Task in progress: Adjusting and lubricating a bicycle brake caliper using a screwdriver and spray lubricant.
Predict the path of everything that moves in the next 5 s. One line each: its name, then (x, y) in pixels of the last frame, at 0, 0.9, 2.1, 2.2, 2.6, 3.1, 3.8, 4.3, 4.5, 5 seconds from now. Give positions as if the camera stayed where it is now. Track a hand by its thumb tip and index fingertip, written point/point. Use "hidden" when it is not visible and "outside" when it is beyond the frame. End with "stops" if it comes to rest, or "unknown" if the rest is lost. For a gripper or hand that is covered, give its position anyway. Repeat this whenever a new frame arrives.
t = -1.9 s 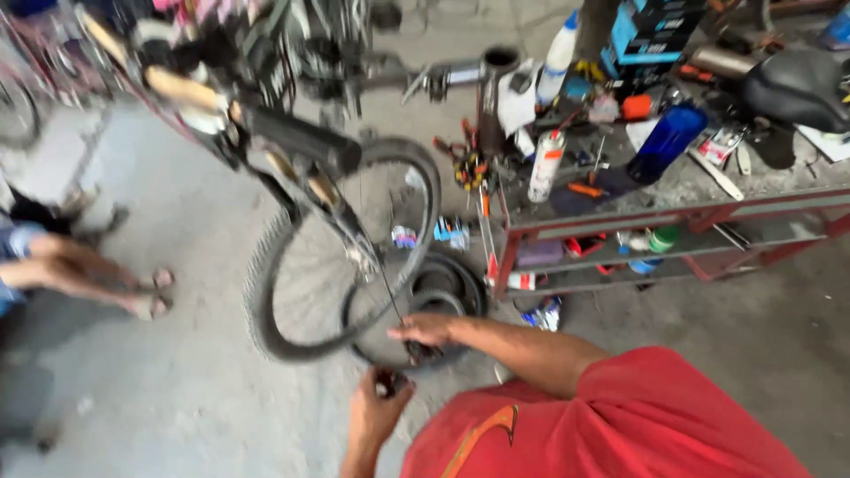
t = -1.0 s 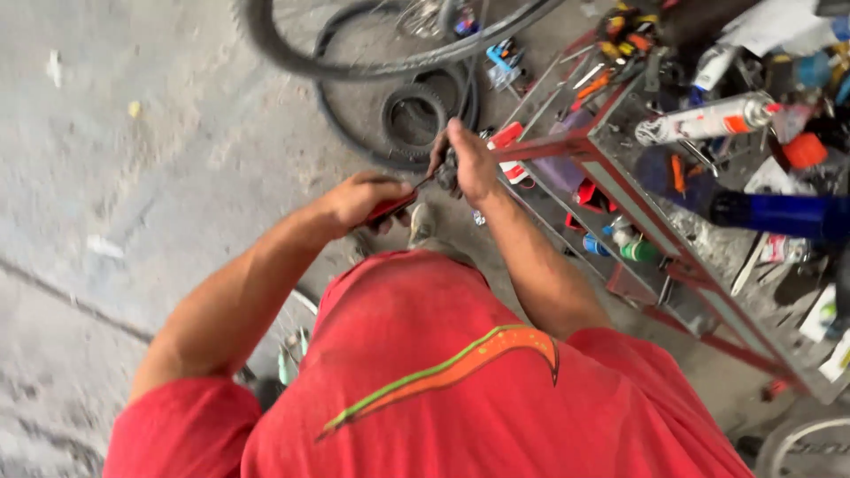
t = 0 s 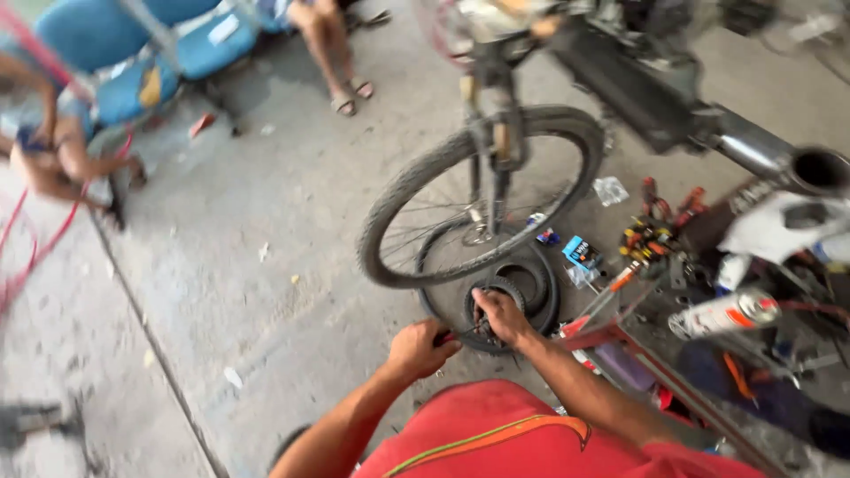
black bicycle brake caliper: (483, 323) (506, 325) (500, 332) (498, 334) (497, 336) (509, 339) (526, 344) (498, 348) (482, 344) (469, 337)
red and black folding screwdriver multi-tool: (442, 339) (462, 338) (466, 345) (470, 346) (467, 344) (581, 312) (562, 292) (459, 329) (445, 334) (439, 334)
left hand: (459, 346)/(446, 339) (477, 344)/(467, 351) (485, 354)/(478, 342) (486, 348)/(481, 334) (477, 349)/(471, 343) (599, 324)/(591, 315) (587, 302)/(590, 290) (482, 346)/(481, 335) (467, 351)/(470, 337) (455, 348)/(461, 335)
right hand: (473, 290)/(475, 321) (498, 290)/(495, 323) (499, 295)/(484, 318) (494, 295)/(478, 321) (493, 301)/(479, 320) (481, 316)/(481, 307) (526, 319)/(510, 323) (502, 329)/(494, 322) (488, 345)/(490, 327) (456, 333)/(458, 319)

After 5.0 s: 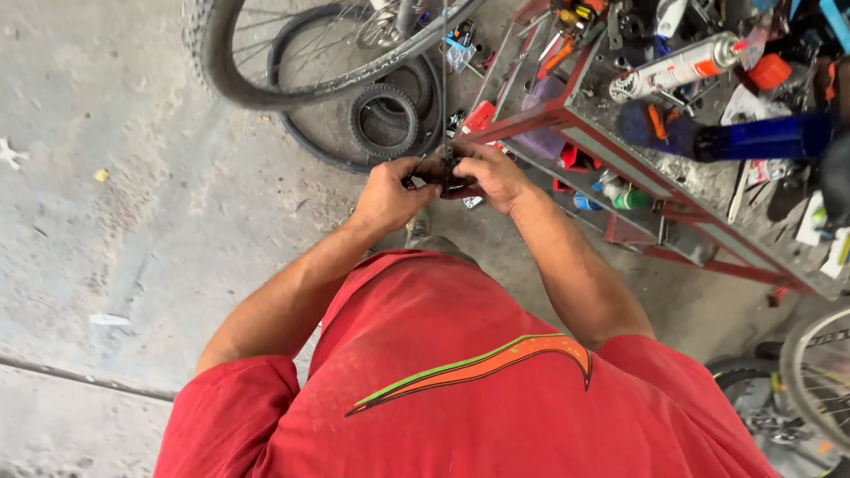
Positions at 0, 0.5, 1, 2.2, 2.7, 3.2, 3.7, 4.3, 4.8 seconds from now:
black bicycle brake caliper: (454, 171) (446, 166) (451, 142) (508, 164) (517, 163) (512, 161) (508, 153) (515, 146) (516, 152)
red and black folding screwdriver multi-tool: (413, 181) (410, 182) (394, 188) (428, 196) (447, 192) hidden hidden (454, 146) hidden
left hand: (438, 189)/(438, 172) (435, 191)/(432, 167) (433, 157)/(438, 145) (435, 194)/(440, 173) (464, 189)/(479, 175) (463, 182)/(468, 182) (466, 176)/(451, 195) (478, 170)/(463, 184) (478, 177)/(473, 193)
right hand: (446, 172)/(435, 155) (444, 173)/(431, 153) (459, 176)/(462, 120) (483, 197)/(500, 135) (503, 193)/(502, 132) (496, 193)/(497, 133) (491, 184)/(487, 128) (499, 183)/(495, 122) (490, 187)/(493, 129)

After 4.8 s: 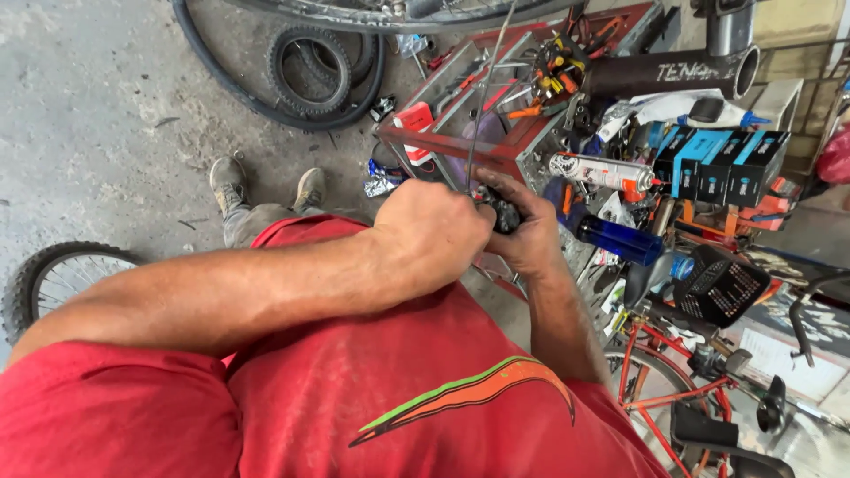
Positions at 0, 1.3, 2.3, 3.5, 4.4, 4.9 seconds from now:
black bicycle brake caliper: (498, 211) (491, 210) (495, 220) (453, 199) (459, 209) (437, 203)
red and black folding screwdriver multi-tool: hidden (432, 193) (465, 204) (437, 222) (446, 233) (419, 219)
small worn brake pads: hidden hidden (542, 251) (667, 257) (564, 205) (555, 194)
left hand: (469, 230)/(455, 240) (462, 224)/(444, 189) (504, 225)/(485, 206) (458, 197)/(448, 182) (457, 197)/(467, 192) (433, 189)/(447, 176)
right hand: (462, 232)/(484, 179) (470, 243)/(488, 177) (507, 254)/(525, 225) (618, 238)/(626, 239) (540, 191)/(546, 186) (527, 184)/(543, 181)

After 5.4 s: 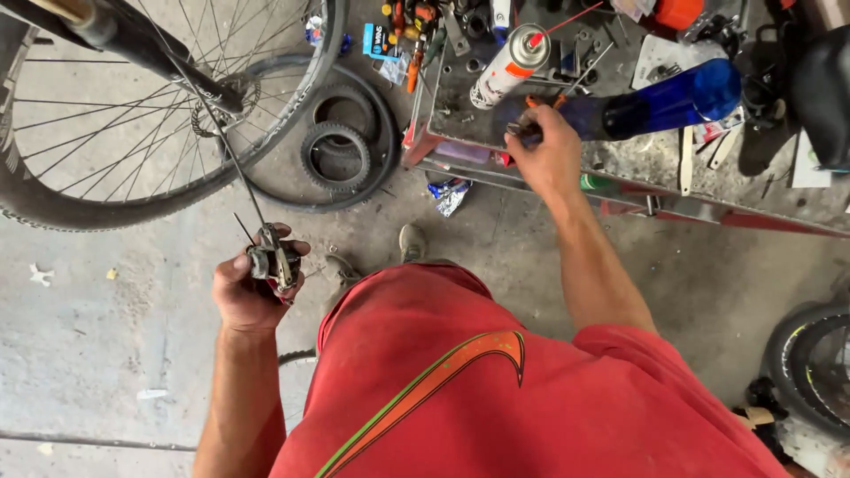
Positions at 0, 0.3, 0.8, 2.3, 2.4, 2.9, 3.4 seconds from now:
black bicycle brake caliper: (274, 260) (279, 251) (266, 233) (263, 235) (268, 230) (307, 220) (317, 217)
red and black folding screwdriver multi-tool: (272, 288) (268, 278) (262, 262) (259, 270) (265, 266) (292, 256) (275, 245)
small worn brake pads: (527, 131) (537, 117) outside (513, 141) (515, 135) (515, 141) (456, 166)
left hand: (242, 268)/(287, 229) (252, 253)/(291, 228) (244, 229)/(275, 217) (225, 233)/(293, 200) (230, 227)/(296, 197) (276, 209)/(305, 212) (324, 253)/(303, 223)
right hand: (504, 138)/(522, 121) (520, 105)/(537, 87) outside (495, 139)/(509, 133) (497, 133)/(514, 124) (495, 138)/(509, 122) (337, 245)/(308, 193)

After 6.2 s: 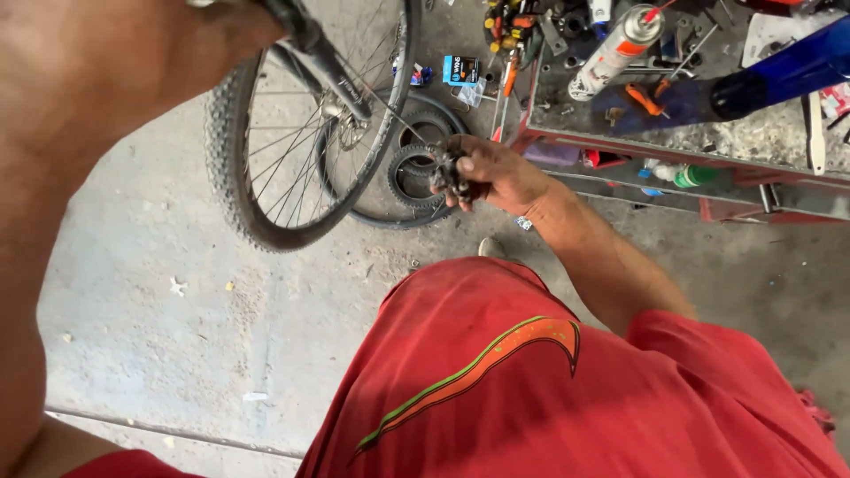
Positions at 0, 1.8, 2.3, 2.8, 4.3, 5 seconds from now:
black bicycle brake caliper: (450, 173) (410, 191) (396, 201) (431, 202) (420, 218) (395, 242)
white and orange spray lubricant can: (615, 53) (615, 53) (615, 53) (615, 53) (381, 332) (392, 310)
right hand: (462, 164)/(437, 152) (426, 214)/(375, 175) (413, 225)/(363, 186) (433, 232)/(421, 178) (407, 197)/(399, 209) (374, 226)/(366, 226)

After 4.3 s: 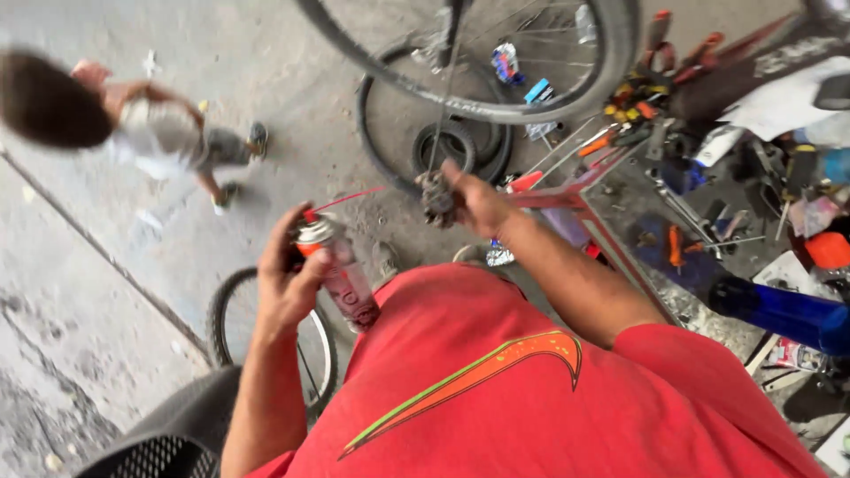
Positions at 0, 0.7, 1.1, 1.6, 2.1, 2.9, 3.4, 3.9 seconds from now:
black bicycle brake caliper: (437, 198) (400, 201) (414, 206) (425, 209) stops
white and orange spray lubricant can: (337, 271) (368, 256) (415, 255) (436, 262) (435, 265) (443, 265) stops
left hand: (331, 252)/(309, 203) (387, 268)/(381, 227) (427, 261)/(422, 225) (446, 263)/(437, 227) (448, 266)/(438, 230) (454, 260)/(446, 224) stops
right hand: (442, 173)/(425, 176) (395, 173)/(385, 166) (405, 172)/(407, 188) (421, 176)/(412, 177) (425, 173)/(408, 177) stops

